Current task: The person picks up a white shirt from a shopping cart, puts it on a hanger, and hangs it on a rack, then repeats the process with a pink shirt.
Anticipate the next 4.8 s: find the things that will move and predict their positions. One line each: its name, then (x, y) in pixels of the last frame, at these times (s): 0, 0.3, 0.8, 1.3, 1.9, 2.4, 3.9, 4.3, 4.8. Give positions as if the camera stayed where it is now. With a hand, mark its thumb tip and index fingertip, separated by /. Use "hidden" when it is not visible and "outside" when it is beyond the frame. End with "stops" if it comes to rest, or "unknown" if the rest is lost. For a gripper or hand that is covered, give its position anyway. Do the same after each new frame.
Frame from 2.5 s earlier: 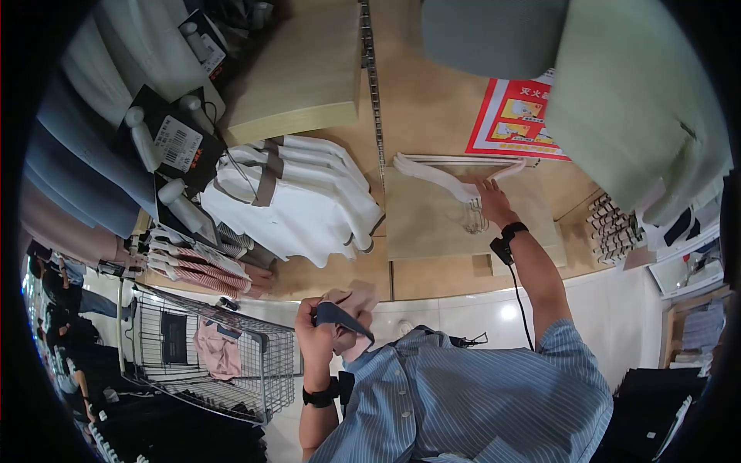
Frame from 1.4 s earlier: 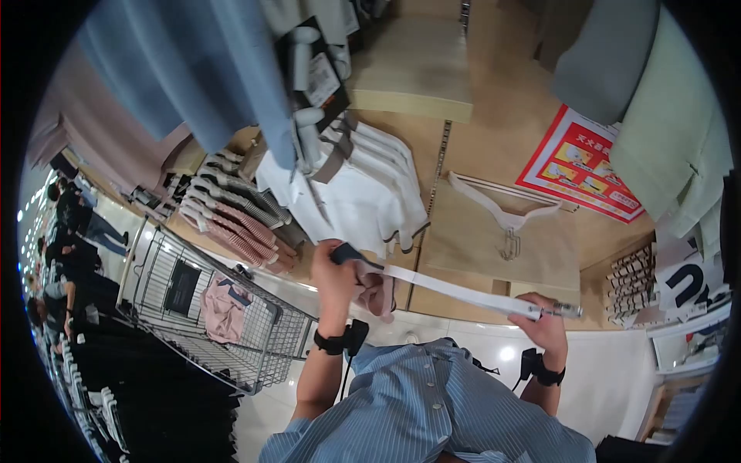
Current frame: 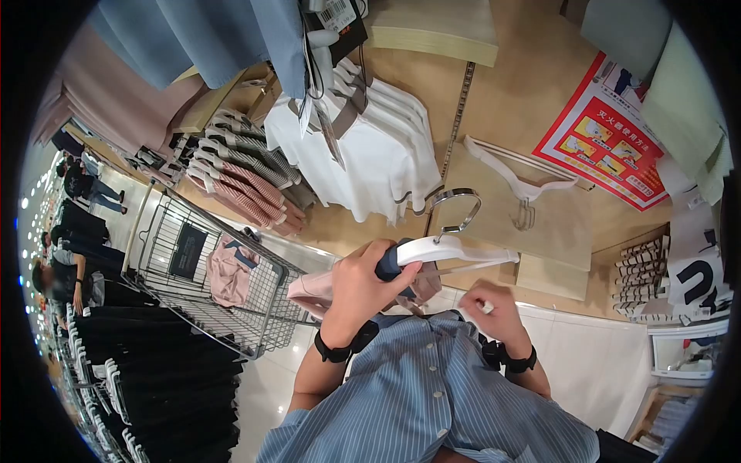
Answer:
pink polo shirt with navy collar: (388, 285) (378, 272) (402, 289) (422, 291) (412, 277) (421, 276) (301, 189) (308, 182) (314, 188)
white plastic hanger: (440, 247) (475, 288) (394, 270) (385, 279) (376, 258) (400, 250) (304, 153) (316, 152) (315, 156)
left hand: (414, 265)/(393, 248) (438, 301)/(419, 274) (366, 288)/(344, 267) (364, 292)/(345, 270) (349, 275)/(330, 254) (367, 272)/(352, 256) (279, 184)/(271, 177) (283, 183)/(280, 171) (302, 195)/(295, 183)
right hand: (463, 305)/(464, 294) (438, 292)/(439, 267) (497, 264)/(493, 250) (527, 250)/(522, 229) (513, 254)/(513, 234) (481, 287)/(486, 263) (337, 187)/(353, 178) (371, 181)/(382, 167) (324, 205)/(342, 202)

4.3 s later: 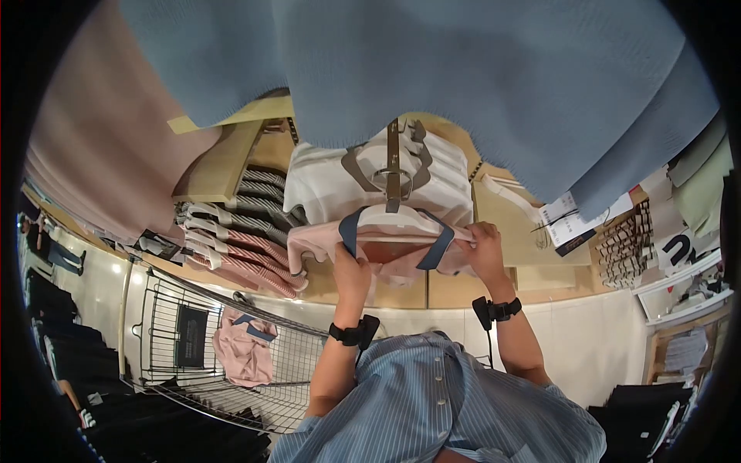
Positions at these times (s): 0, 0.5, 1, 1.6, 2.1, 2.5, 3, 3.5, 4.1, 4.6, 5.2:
pink polo shirt with navy collar: (391, 252) (386, 256) (384, 258) (391, 260) (391, 259) (391, 258) (386, 259) (383, 260) (380, 262) (381, 261) (383, 257)
left hand: (358, 256)/(348, 243) (382, 267)/(367, 254) (380, 270)/(369, 261) (389, 277)/(390, 274) (391, 278)/(393, 281) (390, 281)/(389, 278) (386, 283)/(383, 281) (379, 280)/(376, 275) (388, 287)/(388, 278) (386, 281)/(388, 278) (392, 280)/(394, 274)
right hand: (460, 241)/(469, 227) (401, 271)/(411, 263) (409, 274)/(409, 274) (406, 276)/(404, 279) (405, 276)/(402, 277) (402, 274)/(398, 279) (397, 282)/(397, 285) (402, 299)/(396, 280) (410, 291)/(401, 283) (405, 291)/(399, 282) (405, 284)/(403, 275)

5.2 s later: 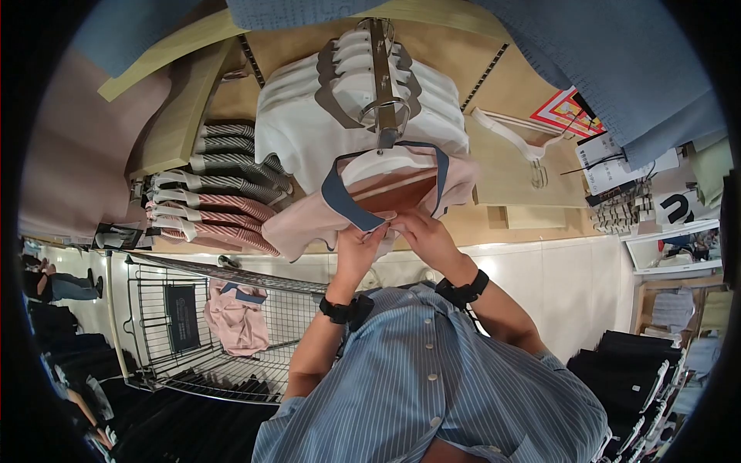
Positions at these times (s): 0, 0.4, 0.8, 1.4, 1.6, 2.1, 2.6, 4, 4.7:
pink polo shirt with navy collar: (373, 203) (374, 205) (375, 201) (373, 204) (372, 206) (377, 207) (373, 205) (368, 214) (365, 188)
white plastic hanger: (381, 162) (381, 162) (381, 162) (381, 162) (381, 162) (381, 162) (381, 162) (380, 175) (368, 114)
left hand: (384, 228)/(386, 221) (390, 224)/(392, 219) (389, 226)/(391, 219) (365, 230)/(352, 215) (369, 223)/(369, 209) (386, 216)/(386, 209) (389, 224)/(393, 215) (288, 206)/(281, 185) (270, 160)/(256, 152)
right hand: (400, 232)/(398, 221) (403, 230)/(402, 219) (406, 231)/(404, 218) (419, 233)/(414, 224) (418, 234)/(414, 225) (409, 224)/(406, 214) (412, 225)/(412, 212) (447, 207)/(449, 190) (439, 146)/(444, 133)

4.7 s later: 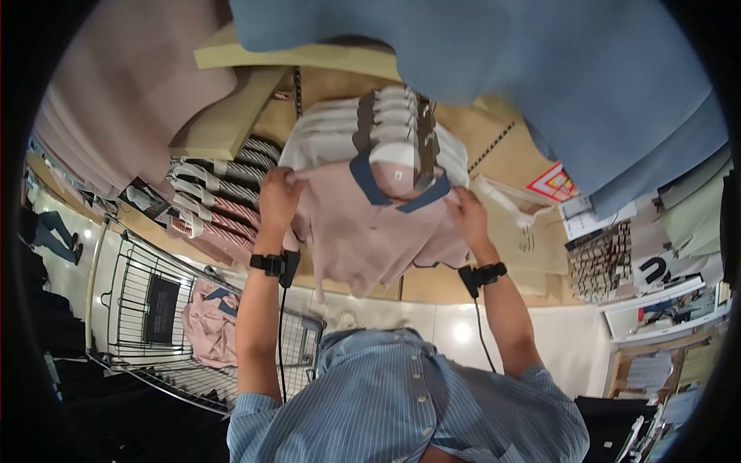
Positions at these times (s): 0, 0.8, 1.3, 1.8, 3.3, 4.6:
pink polo shirt with navy collar: (373, 229) (367, 214) stops
left hand: (302, 182)/(291, 171) (319, 300)/(314, 295) (326, 342)/(299, 317) (314, 411)/(305, 411) outside (200, 338)/(194, 328)
right hand: (448, 201)/(453, 191) (455, 246)/(472, 235) (443, 330)/(446, 330) (448, 388)/(450, 389) (400, 423)/(401, 425) outside

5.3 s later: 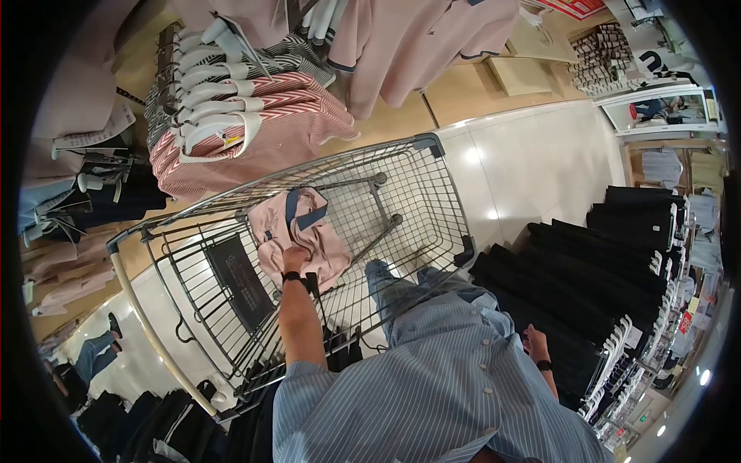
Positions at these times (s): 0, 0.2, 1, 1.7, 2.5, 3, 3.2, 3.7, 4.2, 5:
pink polo shirt with navy collar: (301, 237) (300, 236) (300, 248) (518, 408) (608, 297) (614, 230) (598, 183) (574, 126) (558, 96) (572, 82)
left hand: (302, 251)/(301, 249) (306, 245)/(300, 243) (288, 263)/(285, 258) outside (666, 334)/(680, 309) (643, 263)/(643, 256) (622, 224)/(624, 213) (572, 132)/(557, 101) (532, 89)/(528, 81) (584, 77)/(583, 77)
right hand: (531, 325)/(525, 331) (540, 315)/(535, 321) (538, 293)/(534, 295) (550, 270)/(544, 269) (613, 297)/(608, 290) (639, 213)/(624, 200) (627, 172)/(623, 156) (624, 125)/(621, 113) (609, 81)/(605, 71) (549, 23)/(540, 10)

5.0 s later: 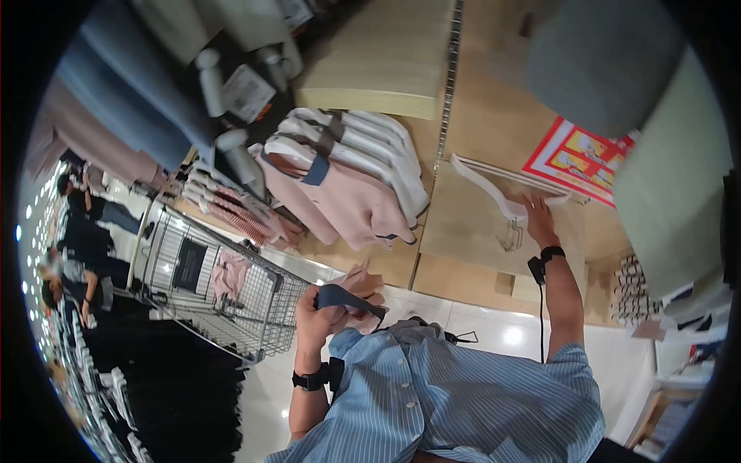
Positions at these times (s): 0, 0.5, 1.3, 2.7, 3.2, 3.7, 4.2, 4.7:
pink polo shirt with navy collar: (351, 301) (319, 303) (277, 263) (262, 290) (302, 301) (325, 299) (337, 289) (348, 294)
white plastic hanger: (512, 208) (511, 211) (395, 295) (321, 281) (340, 332) (301, 292) (335, 276) (352, 299)
left hand: (335, 300)/(333, 298) (302, 287)/(301, 280) (307, 262)/(298, 246) (289, 287)/(272, 272) (301, 321)/(287, 300) (266, 300)/(264, 287) (305, 287)/(297, 267) (321, 290)/(312, 271)
right hand: (533, 219)/(526, 198) (531, 217)/(529, 204) (387, 305)/(393, 294) (353, 337)/(352, 316) (353, 295)/(350, 273) (412, 279)/(408, 262) (378, 330)/(375, 301) (407, 320)/(413, 302)

